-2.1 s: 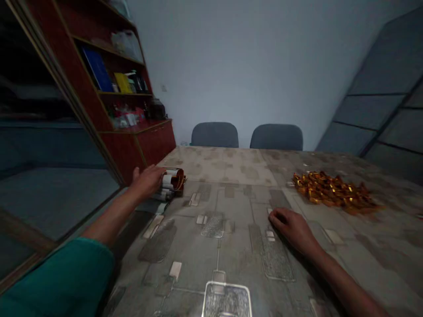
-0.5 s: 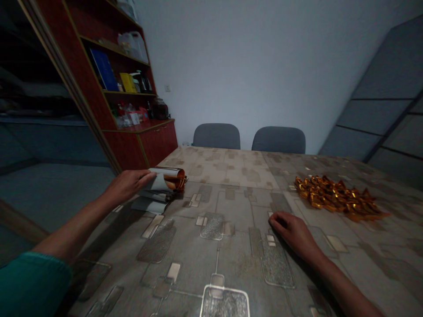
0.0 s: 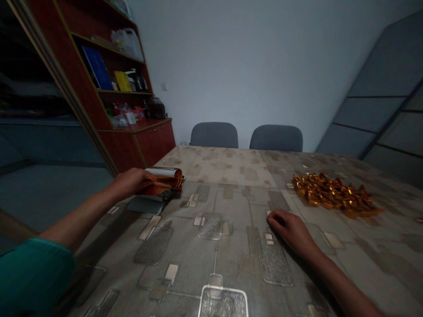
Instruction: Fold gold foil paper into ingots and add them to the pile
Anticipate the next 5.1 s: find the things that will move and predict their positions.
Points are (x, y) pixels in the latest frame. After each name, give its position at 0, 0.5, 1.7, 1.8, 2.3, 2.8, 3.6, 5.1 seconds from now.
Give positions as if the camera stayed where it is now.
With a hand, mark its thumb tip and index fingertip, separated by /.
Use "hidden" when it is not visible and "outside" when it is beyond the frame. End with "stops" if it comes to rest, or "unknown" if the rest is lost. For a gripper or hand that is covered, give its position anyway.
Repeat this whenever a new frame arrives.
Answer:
gold foil paper sheet: (156, 186) (163, 179) (251, 245) (249, 243) (247, 241) (248, 239) (249, 246) (247, 243)
left hand: (152, 182)/(154, 185) (158, 174)/(149, 179) (239, 258)/(250, 242) (236, 257)/(249, 246) (222, 234)/(228, 211) (220, 233)/(234, 234) (227, 255)/(231, 260) (241, 314)/(252, 249)
right hand: (268, 218)/(270, 225) (268, 217)/(270, 226) (259, 229)/(257, 205) (256, 233)/(257, 204) (260, 240)/(258, 237) (271, 237)/(262, 242) (270, 247)/(271, 261) (264, 235)/(269, 245)

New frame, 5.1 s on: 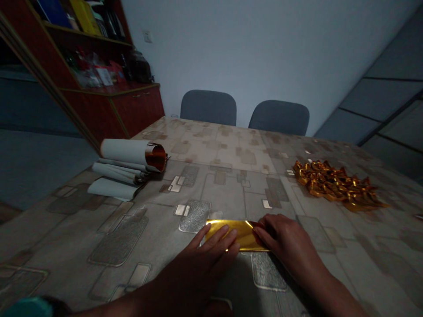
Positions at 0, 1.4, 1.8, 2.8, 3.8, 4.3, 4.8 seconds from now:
left hand: (223, 312)/(243, 247) (224, 307)/(244, 249) (224, 310)/(241, 250) (191, 297)/(214, 250) (195, 288)/(213, 249) (216, 260)/(226, 244) (210, 244)/(217, 244)
right hand: (256, 227)/(261, 238) (249, 275)/(234, 251) (254, 276)/(239, 250) (268, 276)/(255, 262) (263, 281)/(257, 266) (226, 257)/(224, 243) (229, 244)/(230, 249)

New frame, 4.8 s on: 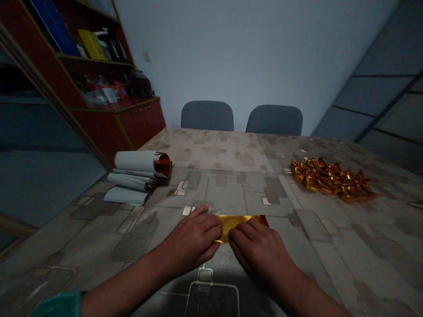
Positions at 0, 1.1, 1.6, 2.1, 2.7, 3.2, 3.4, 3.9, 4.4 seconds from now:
gold foil paper sheet: (237, 226) (236, 236) (234, 241) (231, 244) (231, 243) (232, 243) (232, 243) (228, 244) (226, 246)
left hand: (216, 239)/(222, 239) (208, 248)/(210, 250) (210, 243)/(209, 248) (211, 243)/(208, 245) (211, 242)/(208, 242) (211, 239)/(207, 241) (209, 239)/(207, 241) (212, 238)/(207, 236) (218, 296)/(232, 257)
right hand: (233, 240)/(234, 243) (234, 255)/(235, 264) (233, 256)/(237, 273) (232, 251)/(231, 263) (232, 251)/(227, 260) (233, 253)/(228, 262) (233, 254)/(227, 262) (234, 253)/(231, 255) (231, 251)/(228, 250)

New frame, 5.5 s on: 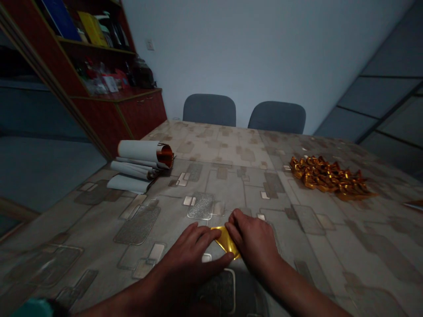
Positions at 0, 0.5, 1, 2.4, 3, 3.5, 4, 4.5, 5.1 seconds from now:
gold foil paper sheet: (228, 241) (223, 235) (223, 233) (240, 242) (234, 230) (223, 245) (217, 235) (216, 234) (216, 230)
left hand: (216, 289)/(234, 255) (209, 304)/(235, 251) (204, 296)/(228, 240) (227, 239)/(227, 232) (218, 215)/(220, 211) (218, 221)/(223, 214) (229, 215)/(238, 203) (201, 262)/(205, 257) (201, 250)/(197, 256)
right hand: (232, 223)/(234, 227) (225, 233)/(223, 234) (229, 241)/(226, 244) (248, 234)/(251, 234) (240, 219)/(240, 223) (239, 232)/(222, 222) (219, 258)/(215, 255) (223, 253)/(220, 256) (220, 234)/(224, 241)

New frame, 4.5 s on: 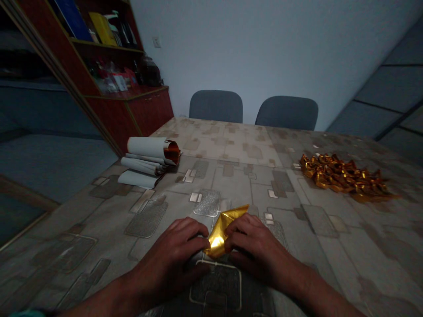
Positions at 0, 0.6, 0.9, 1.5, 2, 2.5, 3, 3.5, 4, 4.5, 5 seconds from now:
gold foil paper sheet: (222, 231) (222, 227) (221, 227) (223, 222) (222, 225) (223, 225) (229, 225) (227, 227) (232, 232) (227, 235) (228, 235)
left hand: (207, 257)/(211, 253) (207, 246)/(203, 251) (205, 245)/(202, 248) (213, 292)/(220, 259) (210, 285)/(218, 252) (225, 290)/(226, 248) (224, 290)/(224, 248) (216, 288)/(215, 249) (213, 281)/(214, 250) (205, 249)/(208, 259) (207, 252)/(220, 251)
right hand: (228, 250)/(225, 253) (226, 231)/(230, 239) (226, 231)/(229, 237) (221, 232)/(229, 236) (223, 231)/(229, 235) (229, 230)/(231, 235) (229, 259)/(218, 252) (234, 246)/(233, 254) (253, 236)/(250, 250) (242, 234)/(239, 239) (232, 244)/(237, 234)

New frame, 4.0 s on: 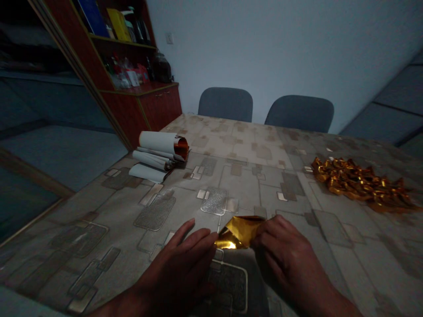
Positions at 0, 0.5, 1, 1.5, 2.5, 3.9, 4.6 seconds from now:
gold foil paper sheet: (239, 232) (234, 235) (234, 235) (232, 234) (233, 233) (226, 234) (228, 234)
left hand: (217, 279)/(220, 249) (210, 247)/(213, 257) (213, 250)/(225, 250) (197, 247)/(219, 249) (195, 243)/(206, 236) (193, 261)/(214, 245) (201, 269)/(212, 249)
right hand: (260, 238)/(256, 253) (249, 235)/(245, 239) (238, 244)/(243, 235) (241, 244)/(244, 235) (249, 244)/(248, 236) (230, 237)/(232, 242) (234, 238)/(229, 213)

